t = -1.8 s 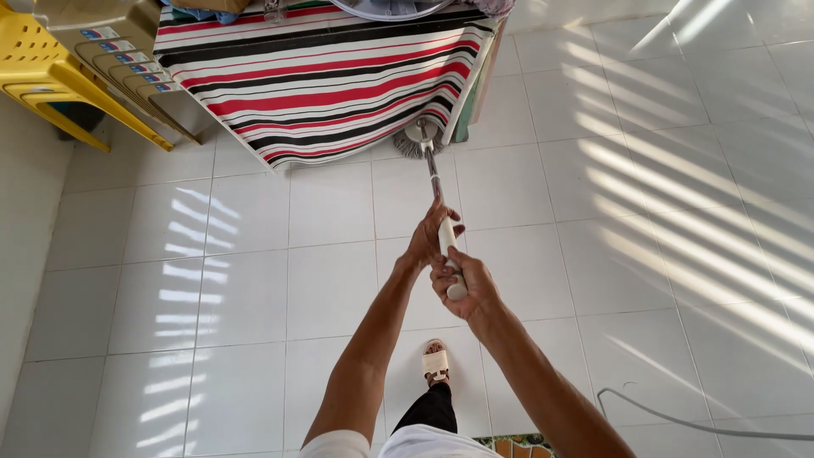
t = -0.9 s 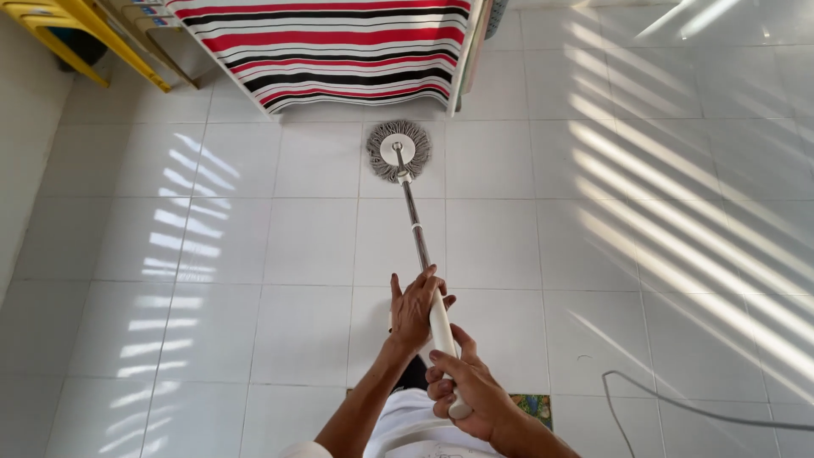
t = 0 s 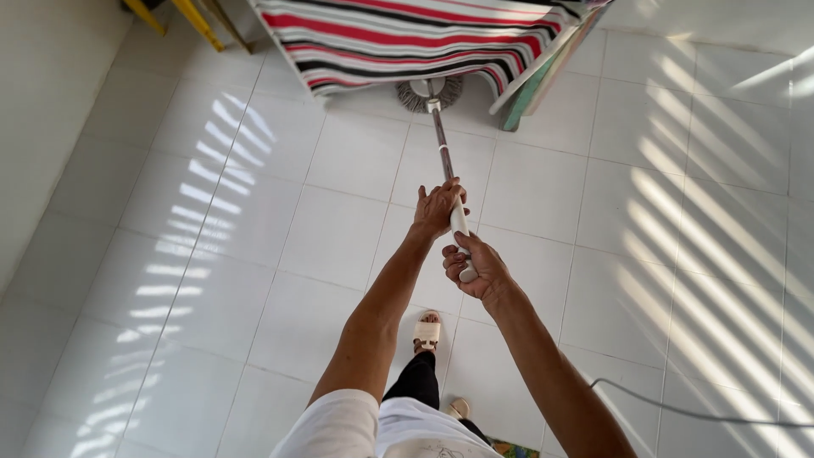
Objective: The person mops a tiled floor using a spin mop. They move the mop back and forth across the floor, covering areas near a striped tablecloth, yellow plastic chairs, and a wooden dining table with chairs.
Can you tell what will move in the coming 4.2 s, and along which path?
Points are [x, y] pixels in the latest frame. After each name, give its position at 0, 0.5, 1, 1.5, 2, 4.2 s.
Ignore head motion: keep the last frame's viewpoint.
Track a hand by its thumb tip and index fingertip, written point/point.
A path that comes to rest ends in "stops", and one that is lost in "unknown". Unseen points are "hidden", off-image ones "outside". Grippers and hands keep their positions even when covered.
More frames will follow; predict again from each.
spin mop with white handle and grey round head: [446, 160] [401, 325] [351, 454] outside outside outside
left hand: [466, 212]/[460, 203] [428, 377]/[416, 369] outside outside outside outside
right hand: [455, 234]/[459, 234] [434, 395]/[422, 414] [357, 418]/[368, 409] outside outside outside

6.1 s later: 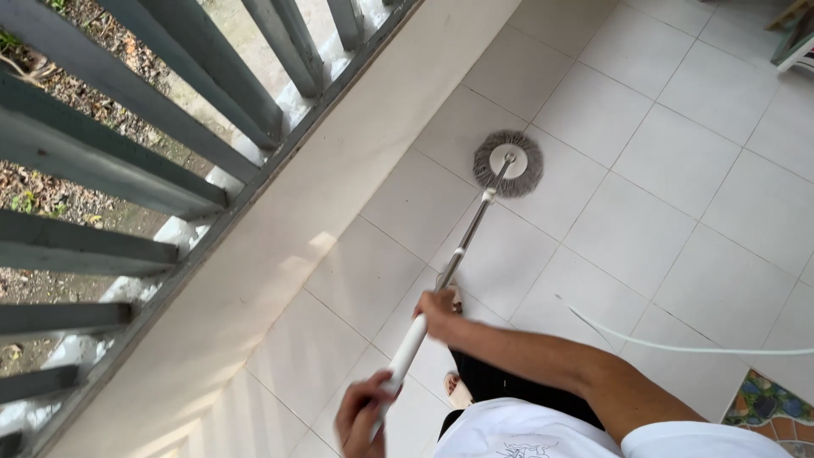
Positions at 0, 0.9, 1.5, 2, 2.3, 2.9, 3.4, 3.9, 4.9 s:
spin mop with white handle and grey round head: [457, 257] [465, 100] [351, 151] [390, 203] [315, 312] [278, 325] [244, 337] [238, 368] outside
left hand: [380, 406]/[390, 399] [419, 183]/[427, 157] [365, 210]/[362, 211] [384, 256]/[387, 259] [332, 355]/[331, 356] unknown
right hand: [423, 309]/[430, 300] [437, 158]/[432, 166] [268, 210]/[280, 210] [314, 267]/[334, 257] [248, 392]/[250, 381] unknown

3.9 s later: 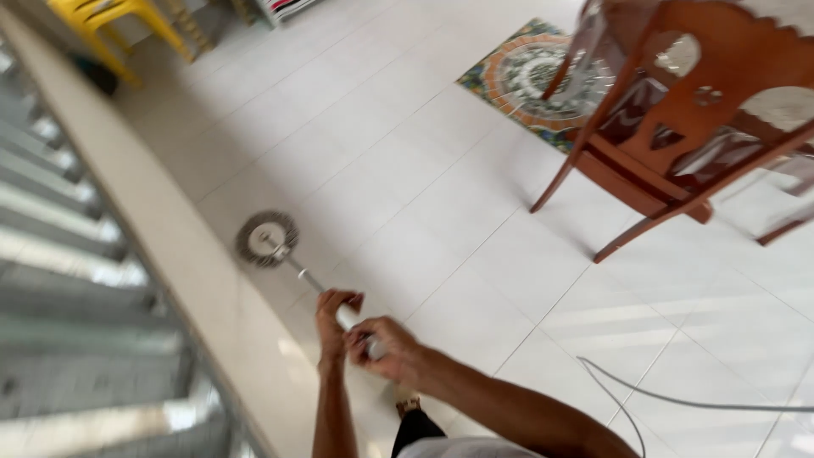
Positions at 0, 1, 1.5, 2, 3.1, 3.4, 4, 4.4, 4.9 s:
spin mop with white handle and grey round head: [312, 281] [380, 421] [265, 275] [357, 321] [435, 266] [379, 189] [453, 230] [594, 296] [537, 223]
left hand: [363, 301]/[359, 299] [442, 406]/[440, 413] [321, 291]/[306, 277] [415, 338]/[397, 318] [484, 283]/[477, 284] [423, 206]/[410, 197] [499, 256]/[485, 245] [633, 310]/[609, 307] [565, 245]/[560, 239]
right hand: [351, 337]/[351, 331] outside [306, 324]/[308, 323] [425, 386]/[416, 381] [498, 313]/[501, 310] [421, 218]/[424, 218] [526, 272]/[516, 273] [728, 349]/[694, 339] [617, 258]/[603, 262]

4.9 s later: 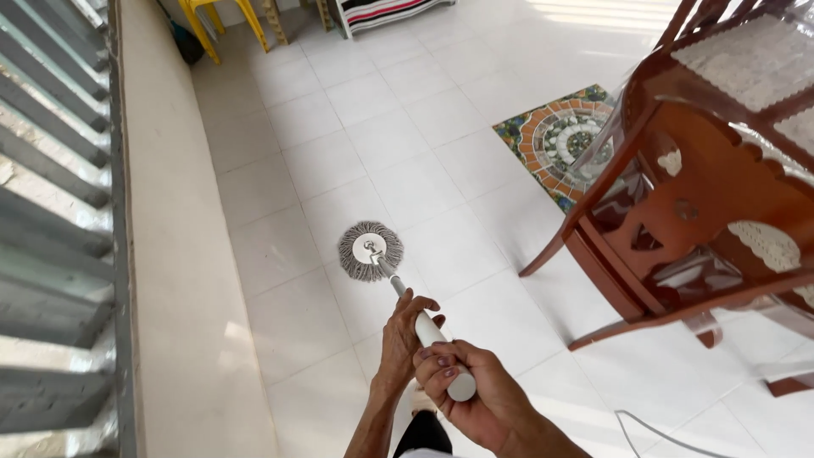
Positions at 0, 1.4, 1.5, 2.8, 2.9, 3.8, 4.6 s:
spin mop with white handle and grey round head: [399, 288] [538, 394] [582, 432] [443, 166] [450, 176] [700, 404] [560, 224]
left hand: [440, 317]/[435, 311] [570, 417]/[559, 419] [607, 453]/[599, 450] [475, 202]/[467, 194] [483, 213]/[474, 205] [710, 431]/[702, 430] [579, 261]/[576, 256]
right hand: [436, 347]/[426, 347] outside outside [473, 199]/[477, 199] [484, 215]/[486, 216] outside [603, 270]/[602, 270]

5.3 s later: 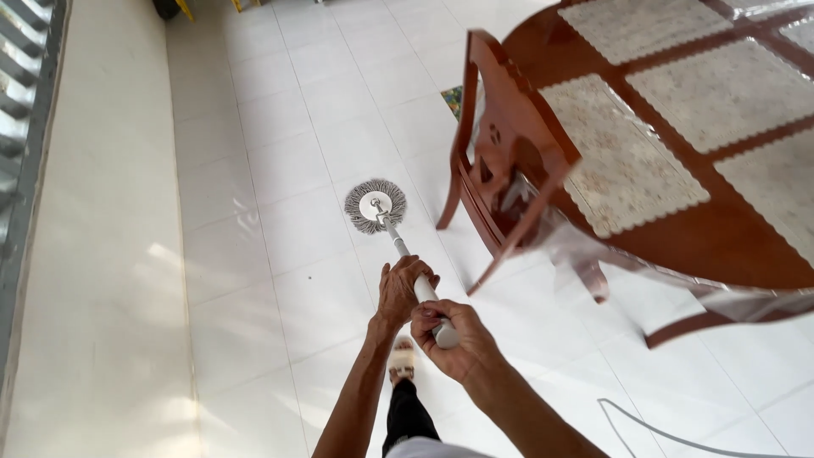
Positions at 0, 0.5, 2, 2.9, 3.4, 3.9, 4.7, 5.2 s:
spin mop with white handle and grey round head: [401, 246] [485, 419] outside [476, 443] outside outside outside outside
left hand: [434, 280]/[428, 279] [537, 431]/[516, 442] outside outside/[498, 438] outside outside unknown
right hand: [424, 308]/[435, 305] outside outside outside outside outside outside outside

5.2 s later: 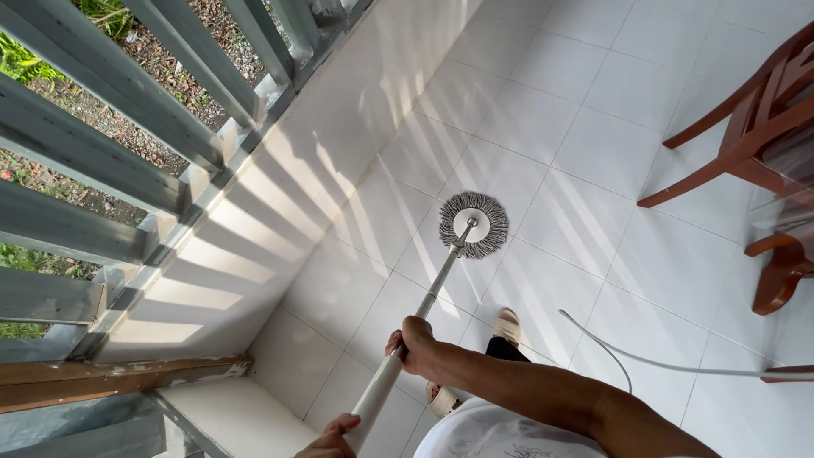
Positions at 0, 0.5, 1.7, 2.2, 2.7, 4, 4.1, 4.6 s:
spin mop with white handle and grey round head: [429, 300] [432, 212] [361, 130] [262, 228] [295, 151] [227, 79] [204, 87] [275, 102]
left hand: [354, 446]/outside [378, 304]/[398, 310] [289, 176]/[299, 184] unknown
right hand: [411, 341]/[406, 331] [428, 250]/[422, 245] [363, 164]/[368, 171] [221, 270]/[233, 260] [288, 200]/[284, 196] [232, 133]/[235, 138] [206, 142]/[216, 146] [256, 138]/[257, 140]

